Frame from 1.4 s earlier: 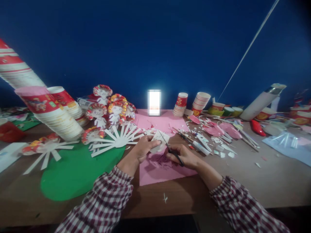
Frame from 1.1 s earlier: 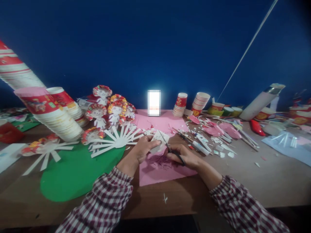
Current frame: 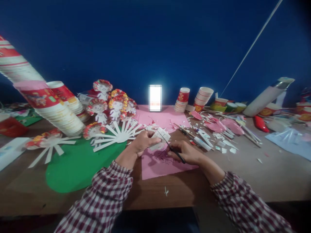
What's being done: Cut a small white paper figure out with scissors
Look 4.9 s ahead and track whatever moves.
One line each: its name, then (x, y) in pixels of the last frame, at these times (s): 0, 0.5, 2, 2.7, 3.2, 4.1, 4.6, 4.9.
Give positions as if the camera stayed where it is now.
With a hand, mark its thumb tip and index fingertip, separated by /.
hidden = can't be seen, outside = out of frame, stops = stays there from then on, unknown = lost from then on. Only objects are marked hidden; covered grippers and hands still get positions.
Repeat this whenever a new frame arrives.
left hand: (163, 140)/(162, 139) (163, 140)/(163, 138) (162, 141)/(161, 140) (163, 141)/(163, 139) (163, 141)/(162, 140) (166, 137)/(164, 136) stops
right hand: (167, 156)/(168, 155) (167, 156)/(168, 155) (167, 156)/(169, 155) (168, 155)/(169, 156) (169, 154)/(169, 156) (169, 151)/(170, 153) (166, 150)/(167, 151) (166, 150)/(166, 149)

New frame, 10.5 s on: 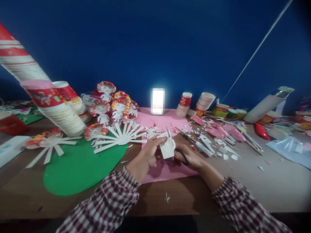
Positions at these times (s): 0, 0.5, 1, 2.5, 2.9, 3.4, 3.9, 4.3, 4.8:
small white paper with drawn figure: (166, 146) (168, 147) (168, 147) (170, 147) (171, 147) stops

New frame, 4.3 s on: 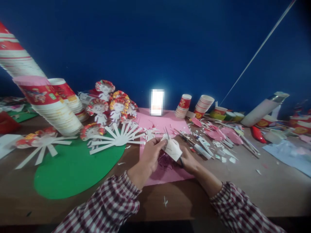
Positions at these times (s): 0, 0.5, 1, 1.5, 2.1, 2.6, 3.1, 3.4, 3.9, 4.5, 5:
small white paper with drawn figure: (172, 148) (172, 148) (172, 147) (173, 148) (174, 147) (169, 147) (165, 148) (165, 147) (162, 146) (164, 145) (167, 142)
black-handled scissors: (173, 148) (173, 147) (173, 147) (173, 147) (173, 146) (173, 144) (178, 141) (178, 141) (176, 142) (175, 141) (179, 140)
left hand: (170, 139)/(166, 141) (169, 139)/(167, 140) (170, 139)/(167, 141) (170, 140)/(167, 141) (170, 140)/(168, 141) (166, 138)/(162, 136) (166, 139)/(164, 136) (168, 140)/(165, 137) (165, 138)/(163, 138) (166, 139)/(164, 137) (156, 131)/(156, 132)

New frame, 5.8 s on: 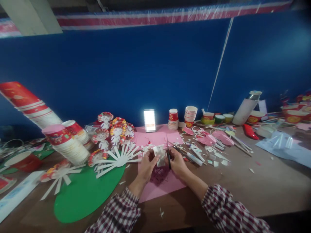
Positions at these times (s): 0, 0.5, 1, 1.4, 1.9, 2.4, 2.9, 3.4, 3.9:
black-handled scissors: (169, 153) (167, 155) (167, 154) (168, 152) (167, 152) (166, 153) (164, 154) (163, 156) (163, 157)
right hand: (165, 159)/(163, 153) (161, 161)/(162, 153) (160, 158)/(162, 152) (162, 156)/(169, 154) (162, 157)/(171, 156) (160, 159)/(162, 156) (158, 162)/(160, 159) (159, 164)/(159, 161) (161, 166)/(157, 161)

